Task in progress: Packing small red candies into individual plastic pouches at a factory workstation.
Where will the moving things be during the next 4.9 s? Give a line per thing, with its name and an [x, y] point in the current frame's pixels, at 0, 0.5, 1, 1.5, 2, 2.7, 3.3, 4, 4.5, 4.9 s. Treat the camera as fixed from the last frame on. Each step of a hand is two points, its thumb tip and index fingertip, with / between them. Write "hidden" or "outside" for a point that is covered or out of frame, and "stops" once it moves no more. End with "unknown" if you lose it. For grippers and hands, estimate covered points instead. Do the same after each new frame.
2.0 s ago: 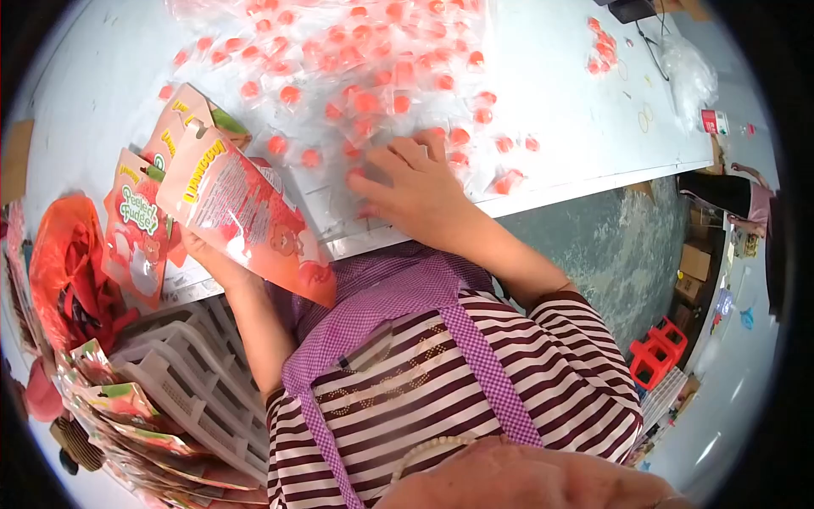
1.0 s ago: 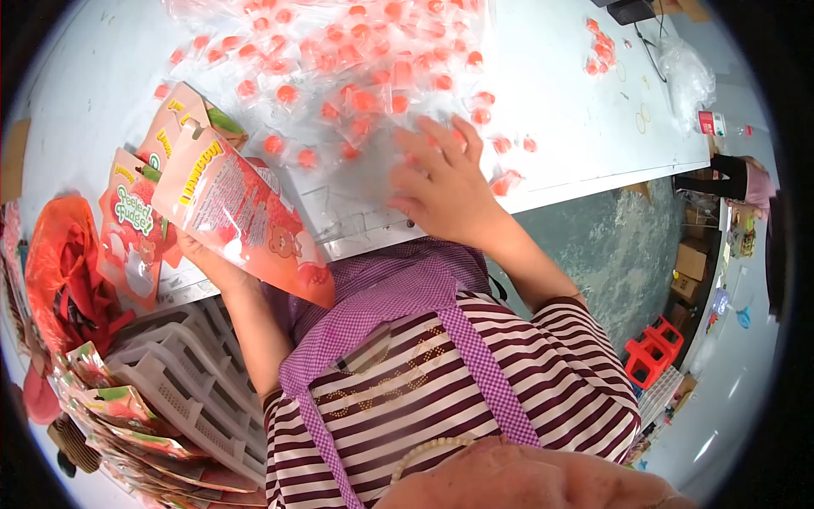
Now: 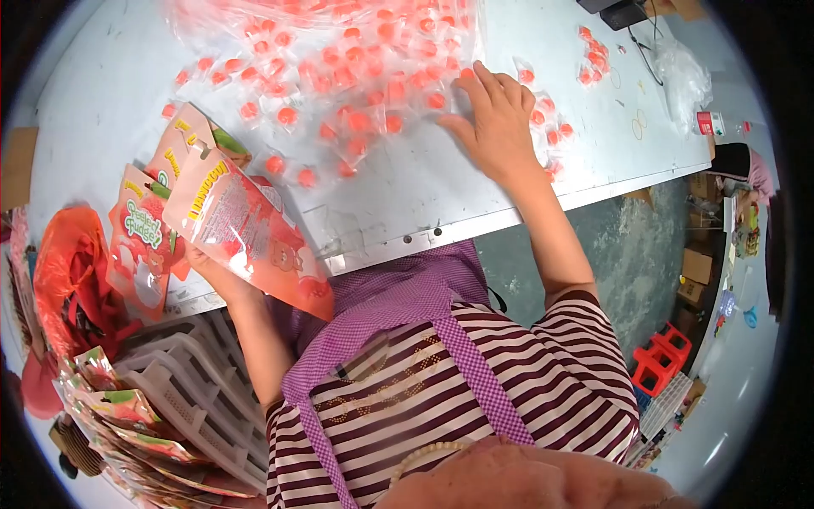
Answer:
pink printed candy pouch: [246, 232] [246, 230] [246, 228] [246, 231] [247, 230] [246, 230] [245, 232] [246, 232] [322, 240] [360, 224]
handful of wrapped red candies: hidden hidden hidden hidden [457, 122] [472, 134] [464, 140] [479, 139] [477, 145] [502, 134]
left hand: [203, 220]/[202, 202] [203, 215]/[201, 196] [206, 217]/[205, 200] [208, 218]/[204, 201] [208, 216]/[204, 199] [205, 216]/[205, 199] [205, 218]/[205, 200] [204, 217]/[205, 199] [316, 263]/[312, 253] [362, 228]/[370, 210]
right hand: [444, 117]/[460, 86] [443, 100]/[450, 88] [455, 147]/[453, 128] [446, 101]/[436, 80] [467, 126]/[455, 110] [472, 119]/[461, 105] [441, 160]/[436, 111] [452, 159]/[461, 121] [455, 150]/[460, 134] [524, 94]/[486, 97]

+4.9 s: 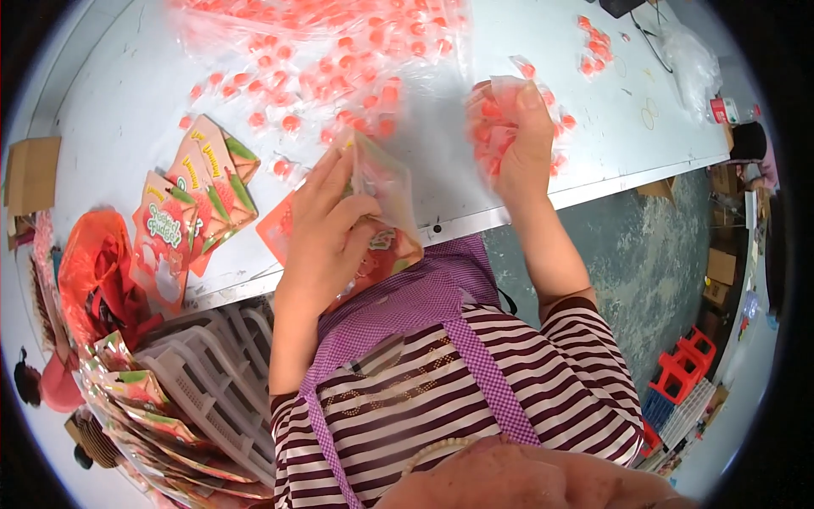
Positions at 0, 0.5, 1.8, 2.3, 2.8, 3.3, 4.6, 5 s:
pink printed candy pouch: [360, 223] [356, 213] [358, 219] [356, 229] [360, 225] [377, 231] [370, 219] [375, 219]
handful of wrapped red candies: [493, 127] [403, 153] [403, 194] hidden hidden hidden hidden hidden
handful of wrapped red candies: [555, 121] [555, 121] [555, 121] [555, 121] [544, 118] [543, 116] [374, 196] [378, 195]
left hand: [363, 226]/[368, 209] [372, 210]/[370, 200] [374, 217]/[371, 213] [351, 230]/[354, 232] [348, 239]/[340, 241] [364, 245]/[359, 241] [362, 230]/[359, 230] [361, 229]/[365, 231]
right hand: [509, 85]/[476, 92] [417, 116]/[394, 125] [415, 219]/[383, 186] [398, 317]/[373, 231] [496, 147]/[519, 83] [503, 106]/[521, 104] [554, 110]/[570, 83] [515, 75]/[530, 66]

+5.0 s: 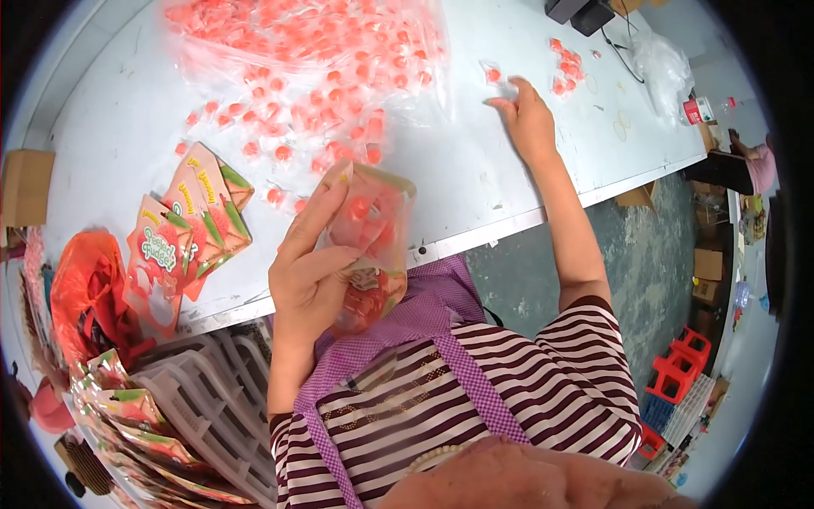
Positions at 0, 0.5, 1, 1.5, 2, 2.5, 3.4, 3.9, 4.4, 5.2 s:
pink printed candy pouch: [362, 242] [370, 237] [359, 287] [338, 303] [345, 259] [345, 271] [306, 283] [322, 321] [279, 297] [271, 310]
handful of wrapped red candies: [365, 219] [380, 211] hidden hidden hidden hidden hidden hidden hidden hidden
left hand: [350, 252]/[354, 253] [364, 245]/[370, 242] [349, 256]/[351, 250] [325, 247]/[314, 245] [327, 267]/[311, 262] [322, 311]/[312, 292] [349, 329]/[342, 329] [310, 357]/[324, 345] [199, 369]/[213, 284] [260, 346]/[236, 331]
right hand: [490, 100]/[504, 90] [469, 90]/[477, 90] [369, 273]/[375, 235] [384, 361]/[312, 255] [358, 350]/[358, 304] [370, 322]/[369, 306] [386, 334]/[386, 325] [385, 359]/[364, 349] [327, 278]/[326, 247] [306, 275]/[315, 253]

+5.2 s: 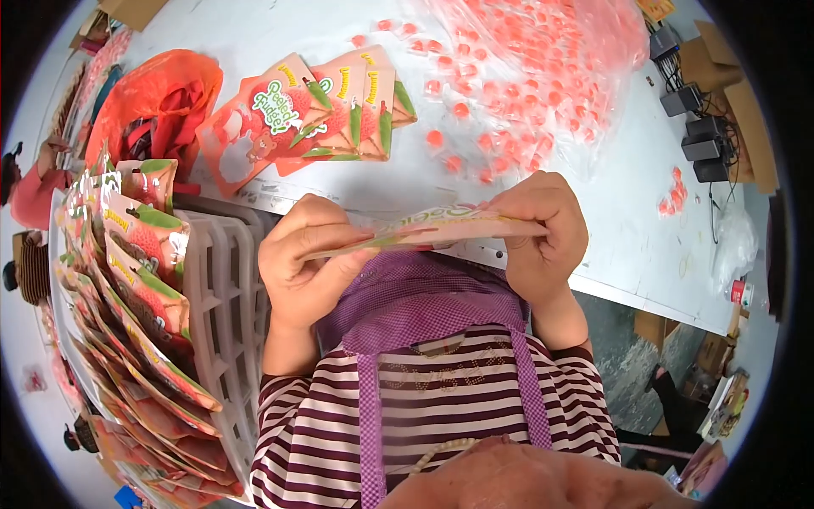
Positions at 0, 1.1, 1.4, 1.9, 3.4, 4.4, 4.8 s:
pink printed candy pouch: [426, 229] [370, 326] [382, 315] hidden outside [190, 508] [190, 508]
white tray of filled pouches: [134, 318] [134, 318] [134, 318] [134, 318] [134, 318] [189, 314] [213, 302]
left hand: [379, 256]/[365, 226] [358, 320]/[350, 309] [356, 364]/[358, 307] unknown
right hand: [487, 219]/[501, 208] [451, 287]/[443, 277] [465, 277]/[454, 252] [470, 135]/[446, 119] [468, 121]/[441, 109] [267, 213]/[246, 187] [302, 191]/[283, 158]

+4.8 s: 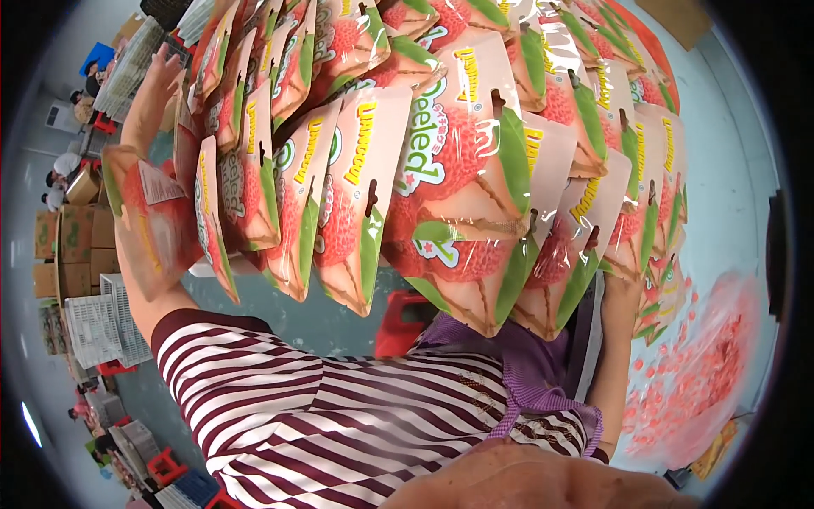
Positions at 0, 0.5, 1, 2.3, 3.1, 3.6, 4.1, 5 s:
pink printed candy pouch: [661, 245] [661, 245] [661, 245] [661, 245] [631, 259] [646, 274] [652, 309] [622, 289]
white tray of filled pouches: [426, 140] [424, 145] [437, 138] [613, 151] stops
small group of wrapped red candies: hidden hidden hidden hidden hidden hidden [631, 417] [596, 434]
right hand: [599, 269]/[618, 244] [602, 267]/[620, 249] [603, 255]/[616, 235] [666, 303]/[673, 291] [636, 303]/[651, 300] [634, 302]/[630, 322] [617, 338]/[619, 351] [575, 443]/[596, 442]

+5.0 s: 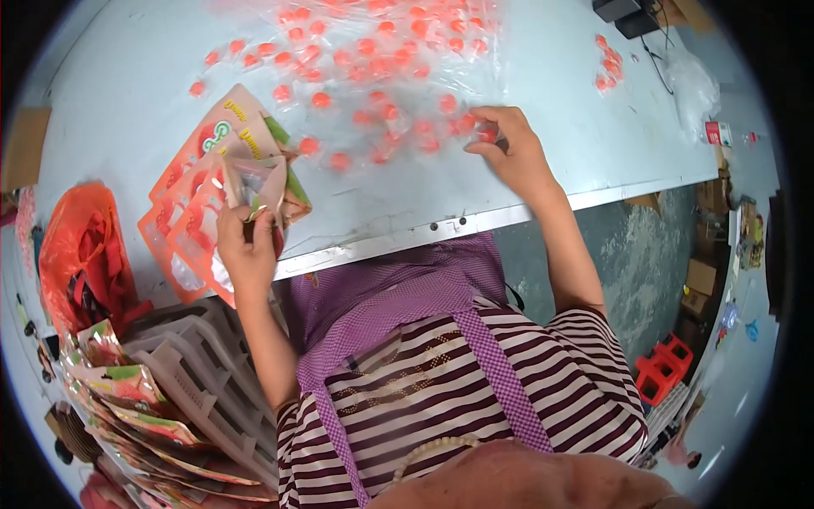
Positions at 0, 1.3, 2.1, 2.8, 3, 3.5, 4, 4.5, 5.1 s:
small group of wrapped red candies: [452, 127] [478, 140] [469, 132] [454, 130] [477, 132] [457, 138] [447, 145] stops
left hand: [259, 214]/[251, 213] [262, 213]/[254, 214] [268, 212]/[255, 212] [274, 213]/[256, 215] stops
right hand: [472, 153]/[467, 115] [445, 157]/[452, 127] [425, 148]/[424, 122] [395, 166]/[386, 127] [367, 178]/[356, 131] [411, 174]/[400, 153] [419, 89]/[412, 54] [453, 124]/[435, 94] [426, 80]/[413, 52]

